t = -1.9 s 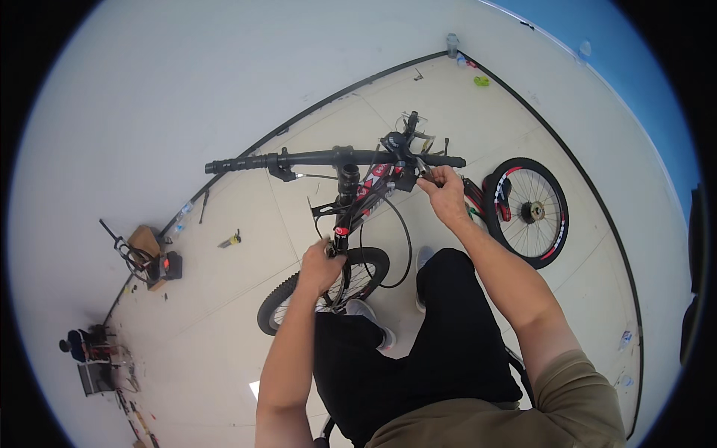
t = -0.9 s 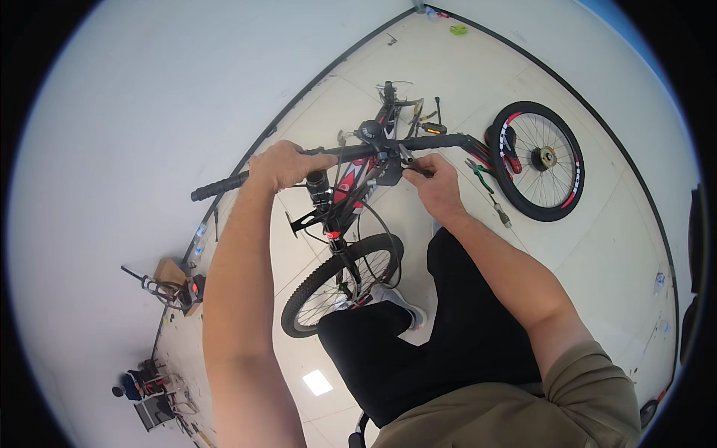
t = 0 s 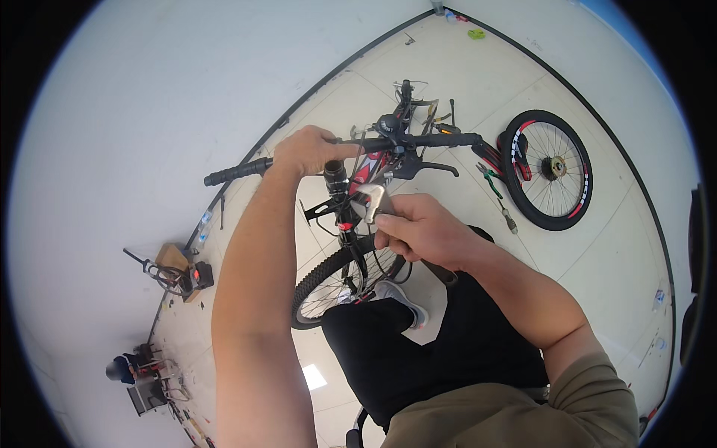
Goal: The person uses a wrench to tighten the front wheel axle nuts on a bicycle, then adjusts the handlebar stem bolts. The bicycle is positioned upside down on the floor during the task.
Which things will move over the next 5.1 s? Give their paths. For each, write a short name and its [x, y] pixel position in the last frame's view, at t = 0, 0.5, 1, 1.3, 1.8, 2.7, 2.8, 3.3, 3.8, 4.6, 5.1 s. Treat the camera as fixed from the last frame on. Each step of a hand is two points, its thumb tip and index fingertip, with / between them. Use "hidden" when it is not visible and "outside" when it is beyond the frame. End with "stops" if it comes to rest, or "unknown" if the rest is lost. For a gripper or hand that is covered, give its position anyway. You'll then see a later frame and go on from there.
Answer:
adjustable wrench: [401, 227] [394, 200] stops
right hand: [380, 220]/[380, 235] [371, 192]/[380, 205] [368, 192]/[377, 203] [367, 196]/[375, 206] [366, 193]/[375, 205] [367, 192]/[373, 205] [367, 192]/[374, 205] [371, 182]/[373, 202] [374, 191]/[377, 205] [370, 190]/[376, 204] [363, 185]/[377, 204]

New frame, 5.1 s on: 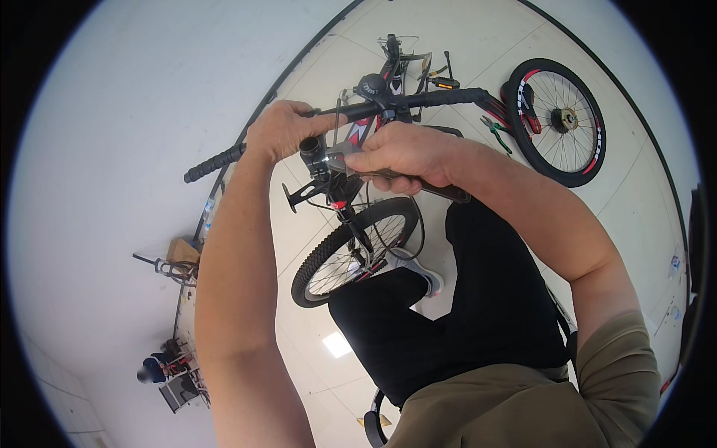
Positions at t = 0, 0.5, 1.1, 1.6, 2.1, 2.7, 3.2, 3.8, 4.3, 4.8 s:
adjustable wrench: [392, 175] [394, 179] [397, 180] [356, 161] [398, 180] [357, 156] [354, 156] [353, 155] [358, 168] [357, 162]
right hand: [349, 160]/[368, 178] [354, 160]/[368, 186] [368, 169]/[381, 185] [364, 171]/[373, 172] [362, 164]/[367, 186] [373, 168]/[377, 169] [363, 164]/[378, 166] [367, 166]/[377, 166] [364, 177]/[381, 192] [364, 171]/[382, 184]

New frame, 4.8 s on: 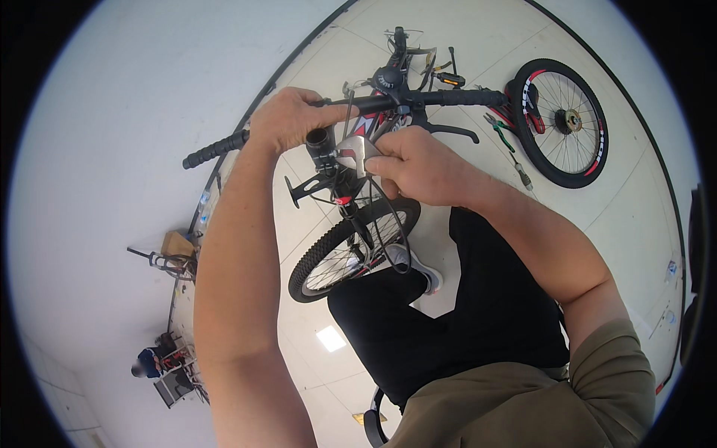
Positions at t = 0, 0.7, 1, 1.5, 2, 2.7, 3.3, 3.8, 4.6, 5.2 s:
adjustable wrench: [365, 156] [405, 178] [406, 177] [370, 151] [369, 150] [437, 132] [428, 135] [384, 162] [376, 155] [382, 154]
black and red bicycle: [362, 128] [362, 128] [362, 129] [363, 127] [367, 126] [399, 124] [396, 121] [367, 137] stops
left hand: [356, 116]/[317, 127] [357, 115]/[318, 126] [358, 114]/[320, 125] [359, 116]/[319, 126] [363, 114]/[322, 124] [415, 117]/[378, 110] [411, 116]/[370, 104] [368, 125]/[329, 132] [373, 119]/[328, 131] [370, 123]/[334, 128]
right hand: [373, 166]/[391, 180] [369, 164]/[378, 182] [370, 162]/[379, 183] [383, 165]/[395, 178] [381, 163]/[394, 162] [447, 143]/[448, 151] [437, 146]/[434, 153] [394, 178]/[398, 184] [385, 166]/[400, 171] [395, 166]/[401, 174]

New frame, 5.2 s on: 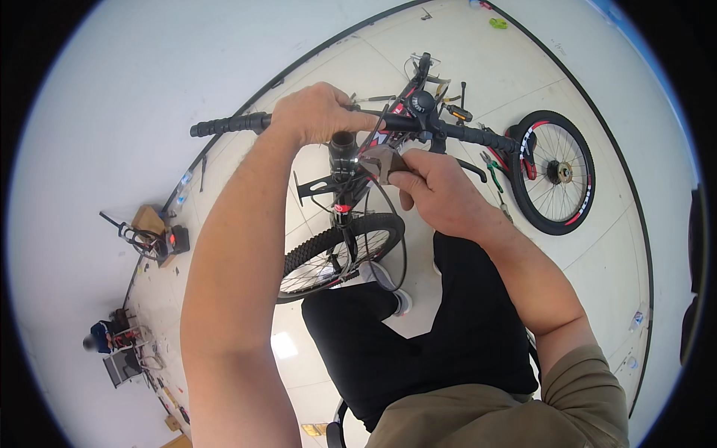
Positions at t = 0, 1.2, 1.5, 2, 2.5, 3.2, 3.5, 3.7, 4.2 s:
adjustable wrench: [387, 164] [412, 197] [416, 197] [383, 170] [378, 166] [382, 171] [413, 194] [418, 199] [377, 169]
right hand: [397, 177]/[401, 186] [385, 178]/[391, 200] [391, 176]/[396, 199] [390, 182]/[401, 189] [390, 180]/[402, 183] [386, 179]/[392, 197] [385, 174]/[388, 197] [394, 181]/[399, 204] [388, 183]/[400, 190]

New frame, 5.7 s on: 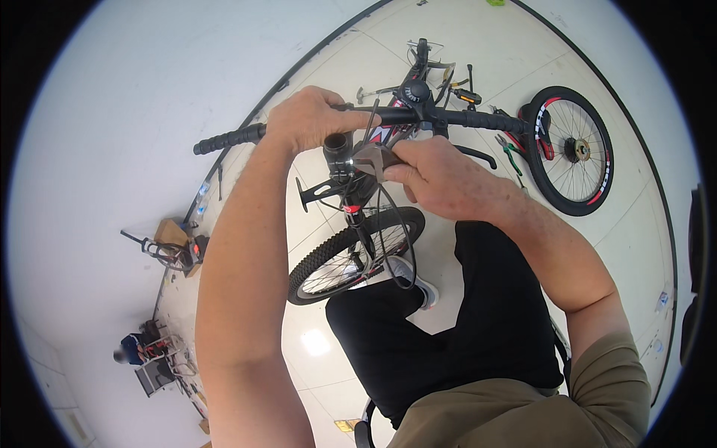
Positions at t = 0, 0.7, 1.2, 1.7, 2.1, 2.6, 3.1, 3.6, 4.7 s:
adjustable wrench: [379, 160] [381, 164] [379, 163] [378, 161] [380, 159] [374, 161] [369, 160] [417, 188] [475, 204]
black and red bicycle: [381, 137] [380, 138] [379, 138] [380, 135] [380, 136] [379, 136] [380, 135] [385, 137] [375, 153]
right hand: [393, 172]/[406, 174] [390, 176]/[406, 182] [382, 177]/[400, 183] [383, 174]/[393, 186] [379, 179]/[400, 185] [384, 160]/[388, 177] [376, 152]/[379, 164] [376, 152]/[391, 194] [452, 183]/[452, 174]

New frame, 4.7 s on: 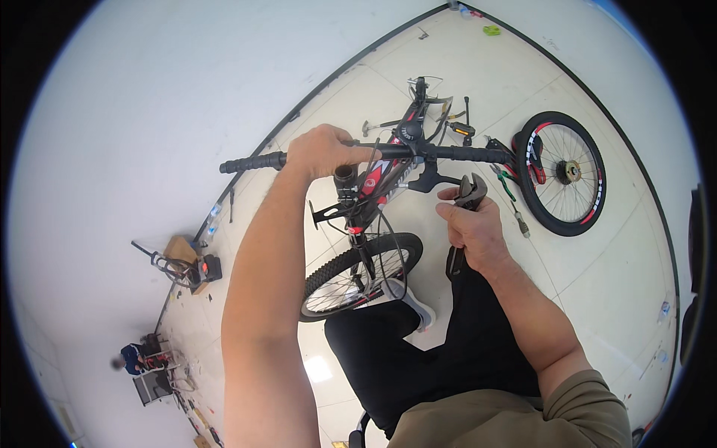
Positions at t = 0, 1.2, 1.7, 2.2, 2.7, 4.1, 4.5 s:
adjustable wrench: [462, 224] [437, 165] [429, 165] [434, 168] [432, 168] [442, 166] [494, 213]
black and red bicycle: [376, 181] [359, 182] [352, 181] [354, 179] [353, 181] [359, 176] [369, 168]
left hand: [380, 158]/[343, 163] [347, 157]/[324, 157] [336, 219]/[320, 208] [341, 205]/[337, 198] [330, 199]/[327, 207] [358, 188]/[353, 187] [366, 184]/[357, 187]
right hand: [441, 206]/[441, 199] [432, 147]/[433, 136] [428, 142]/[429, 134] [432, 142]/[433, 131] [432, 142]/[434, 134] [436, 137]/[438, 135] [487, 183]/[483, 184]

